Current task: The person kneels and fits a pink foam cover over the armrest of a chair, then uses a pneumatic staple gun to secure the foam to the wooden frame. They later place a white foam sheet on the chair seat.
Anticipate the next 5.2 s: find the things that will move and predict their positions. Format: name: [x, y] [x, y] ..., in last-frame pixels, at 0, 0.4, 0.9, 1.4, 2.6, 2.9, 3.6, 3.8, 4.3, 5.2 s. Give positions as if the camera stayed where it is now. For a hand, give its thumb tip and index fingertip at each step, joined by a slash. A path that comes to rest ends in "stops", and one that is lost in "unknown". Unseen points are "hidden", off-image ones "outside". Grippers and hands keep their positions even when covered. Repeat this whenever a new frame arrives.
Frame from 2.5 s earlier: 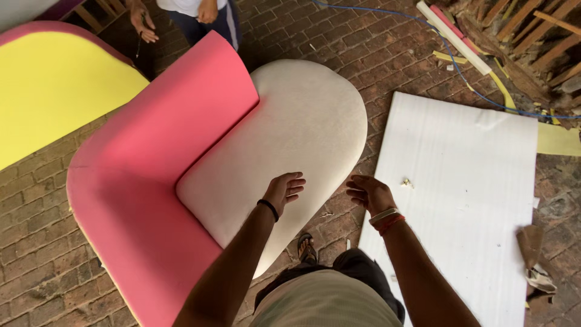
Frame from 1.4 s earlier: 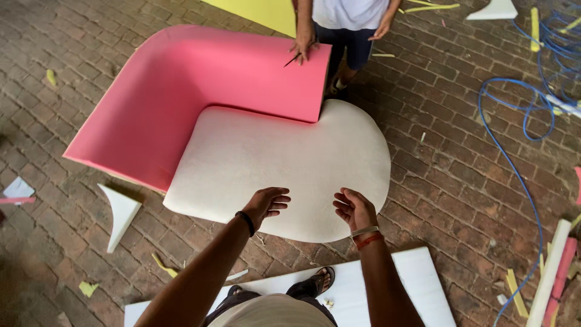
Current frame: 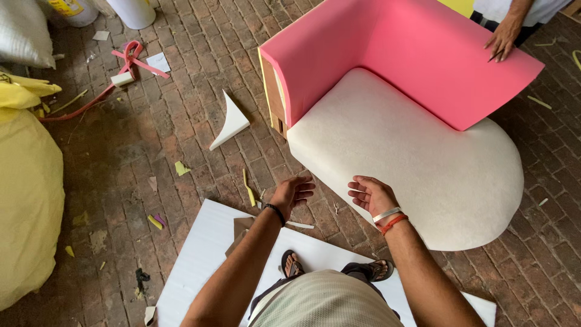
left hand: [303, 177]/[311, 178] [320, 183]/[327, 185] [346, 126]/[354, 125] [333, 140]/[336, 139] [225, 97]/[233, 101] [208, 74]/[216, 79] [230, 37]/[236, 46] [244, 38]/[250, 48] [268, 59]/[272, 69] [284, 62]/[287, 72]
right hand: [362, 180]/[354, 180] [380, 185]/[371, 186] [483, 120]/[471, 115] [402, 135]/[402, 121] [284, 90]/[290, 98] [275, 71]/[278, 80] [286, 67]/[288, 71] [287, 71]/[297, 75] [298, 95]/[305, 102] [314, 106]/[315, 113]

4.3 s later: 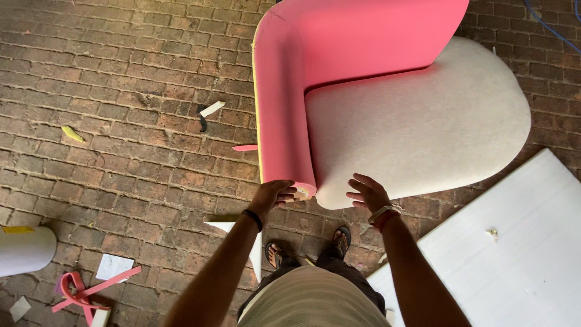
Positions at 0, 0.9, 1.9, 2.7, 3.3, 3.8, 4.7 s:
left hand: [286, 181]/[293, 182] [315, 169]/[319, 172] [297, 210]/[298, 201] [329, 234]/[333, 229] [330, 229]/[329, 219] [328, 210]/[331, 205] [330, 213]/[333, 206]
right hand: [354, 180]/[354, 175] [382, 174]/[376, 175] [350, 270]/[347, 265] [341, 193]/[357, 180] [341, 191]/[358, 179] [341, 188]/[357, 176] [341, 186]/[357, 174]

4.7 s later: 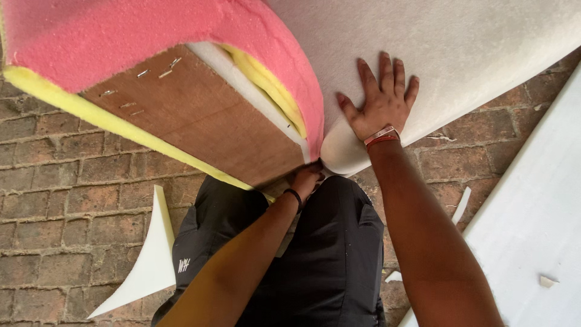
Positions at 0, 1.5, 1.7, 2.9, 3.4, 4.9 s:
pink foam-covered chair backrest and armrest: [163, 36] [163, 36] [163, 36] [163, 36] [163, 36] [226, 56]
left hand: [331, 169]/[333, 157] [325, 168]/[328, 166] [341, 155]/[347, 145] [350, 185]/[342, 149] [329, 170]/[336, 163] [305, 172]/[312, 158]
right hand: [335, 92]/[361, 56] [332, 90]/[353, 55] [333, 89]/[352, 56] [345, 84]/[366, 55] [346, 88]/[365, 56] [338, 157]/[332, 153]

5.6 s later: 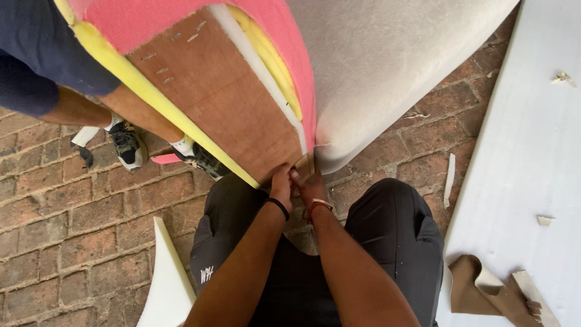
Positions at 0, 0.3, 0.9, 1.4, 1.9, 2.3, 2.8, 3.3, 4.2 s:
pink foam-covered chair backrest and armrest: [209, 55] [201, 58] [212, 81] [214, 81] [217, 77] [217, 77] [216, 68] [204, 43] [199, 33]
left hand: [290, 156]/[296, 166] [291, 157]/[296, 160] [293, 156]/[298, 160] [293, 158]/[299, 162] [293, 156]/[298, 156] [294, 155]/[299, 154] [297, 157]/[300, 159] [298, 157]/[300, 161] [279, 139]/[305, 132]
right hand: [282, 165]/[314, 156] [284, 173]/[324, 155] [282, 171]/[321, 153] [293, 171]/[336, 171] [301, 161]/[353, 151] [303, 165]/[353, 152] [323, 158]/[360, 140] [303, 135]/[359, 107] [254, 165]/[310, 109]

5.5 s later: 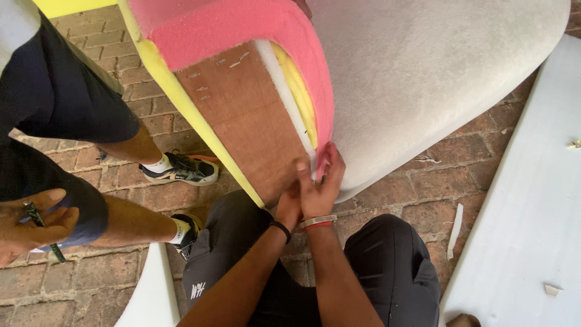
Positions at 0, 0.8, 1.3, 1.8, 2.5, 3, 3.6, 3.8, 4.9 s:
pink foam-covered chair backrest and armrest: [236, 50] outside stops
left hand: [317, 182]/[317, 170] [293, 170]/[299, 158] [296, 191]/[304, 186] [295, 197]/[302, 192] [296, 197]/[301, 195] [295, 198]/[298, 198] [198, 124]/[201, 113] outside [174, 20]/[233, 45]
right hand: [299, 162]/[333, 144] [345, 121]/[340, 119] [344, 153]/[342, 149] [348, 160]/[341, 157] [350, 168]/[340, 158] [347, 165]/[352, 150] [290, 147]/[337, 127] [290, 148]/[338, 124] [319, 60]/[317, 45]

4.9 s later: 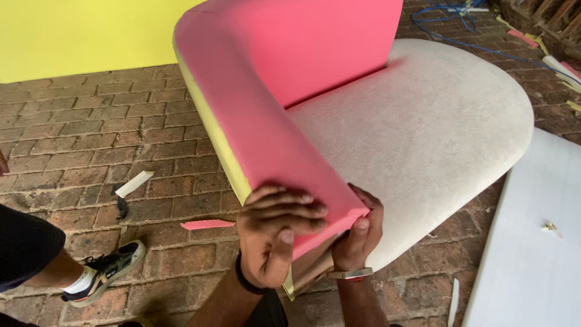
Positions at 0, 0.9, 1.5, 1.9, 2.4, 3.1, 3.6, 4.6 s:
pink foam-covered chair backrest and armrest: [259, 82] [259, 82] [259, 82] [259, 82] [259, 82] [263, 74] [260, 88] [264, 98]
left hand: [294, 225]/[319, 224] [311, 232]/[312, 236] [330, 228]/[317, 227] [340, 216]/[317, 225] [334, 236]/[320, 248] [314, 176]/[305, 208] [230, 85]/[233, 67] [218, 47]/[217, 26]
right hand: [366, 217]/[357, 190] outside outside outside outside outside [289, 156]/[324, 162] [254, 108]/[287, 125]

